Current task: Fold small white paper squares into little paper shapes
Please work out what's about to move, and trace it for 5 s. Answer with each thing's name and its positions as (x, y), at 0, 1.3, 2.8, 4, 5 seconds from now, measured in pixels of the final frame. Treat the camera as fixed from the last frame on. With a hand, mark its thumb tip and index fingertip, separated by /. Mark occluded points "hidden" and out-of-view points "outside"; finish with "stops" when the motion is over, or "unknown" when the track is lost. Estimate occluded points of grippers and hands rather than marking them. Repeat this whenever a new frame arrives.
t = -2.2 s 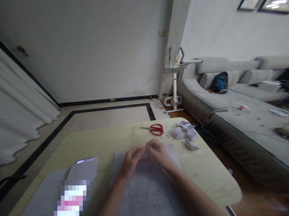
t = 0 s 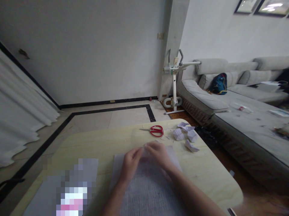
left hand: (143, 150)/(145, 148) (143, 150)/(145, 150) (143, 152)/(143, 156) (142, 151)/(144, 157) (142, 149)/(144, 145)
right hand: (146, 146)/(146, 152) (146, 147)/(145, 152) (147, 144)/(148, 149) (149, 143)/(149, 147) (145, 147)/(142, 148)

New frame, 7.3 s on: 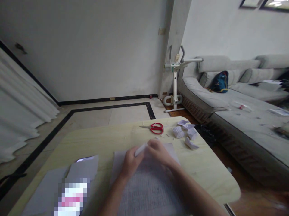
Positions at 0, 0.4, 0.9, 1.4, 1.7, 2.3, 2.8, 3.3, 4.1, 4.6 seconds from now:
small white paper square: (141, 150) (143, 151) (145, 154) (144, 155) (145, 155) (141, 149) (140, 146) (141, 146) (141, 144) (142, 143)
left hand: (146, 150)/(145, 155) (146, 154)/(145, 151) (147, 153)/(148, 153) (146, 153)/(147, 151) (146, 153)/(146, 150) (144, 148)/(144, 148) (140, 145)/(141, 149) (140, 145)/(143, 145) (140, 145)/(141, 140) (139, 145)/(140, 146)
right hand: (147, 147)/(149, 151) (147, 151)/(148, 156) (147, 149)/(151, 156) (147, 149)/(152, 156) (148, 149)/(153, 156) (146, 147)/(149, 153) (142, 151)/(143, 141) (142, 153)/(142, 147) (144, 149)/(142, 149) (145, 147)/(143, 146)

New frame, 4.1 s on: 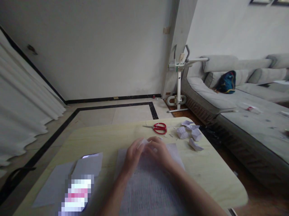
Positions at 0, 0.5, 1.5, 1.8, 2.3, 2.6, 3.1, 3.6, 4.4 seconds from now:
left hand: (143, 144)/(144, 140) (142, 144)/(143, 145) (142, 144)/(143, 144) (142, 143)/(142, 143) (139, 142)/(140, 143) (140, 142)/(141, 144) (140, 142)/(141, 144) (141, 143)/(141, 141) (144, 144)/(145, 149)
right hand: (147, 149)/(145, 149) (148, 147)/(146, 145) (149, 144)/(149, 147) (148, 146)/(148, 145) (148, 145)/(148, 145) (148, 145)/(148, 146) (150, 144)/(150, 147) (148, 143)/(148, 146) (149, 142)/(150, 148)

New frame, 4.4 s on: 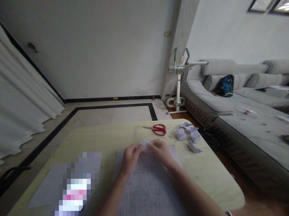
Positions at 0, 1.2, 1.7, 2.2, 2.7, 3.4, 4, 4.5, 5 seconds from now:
small white paper square: (145, 146) (145, 145) (147, 145) (145, 144) (144, 145) (147, 147) (145, 149) (145, 150) (148, 151)
left hand: (143, 144)/(144, 149) (145, 146)/(146, 151) (144, 146)/(145, 152) (142, 145)/(142, 152) (142, 144)/(141, 152) (144, 146)/(144, 153) (144, 147)/(145, 149) (144, 147)/(145, 152) (148, 150)/(147, 155)
right hand: (148, 143)/(149, 149) (148, 146)/(148, 150) (149, 147)/(148, 151) (148, 144)/(150, 151) (148, 143)/(151, 151) (148, 148)/(149, 151) (146, 148)/(150, 156) (145, 149)/(149, 157) (149, 146)/(152, 153)

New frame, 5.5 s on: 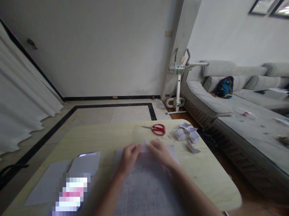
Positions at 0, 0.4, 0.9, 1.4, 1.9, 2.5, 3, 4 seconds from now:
left hand: (143, 145)/(142, 152) (145, 149)/(146, 144) (140, 145)/(141, 141) (142, 145)/(142, 147) (143, 146)/(143, 146) (142, 144)/(141, 152) (144, 146)/(145, 148) (142, 144)/(141, 150)
right hand: (147, 143)/(151, 152) (148, 142)/(152, 150) (148, 147)/(148, 136) (147, 144)/(147, 147) (148, 144)/(147, 147) (148, 144)/(150, 151) (147, 145)/(147, 150) (146, 144)/(147, 151)

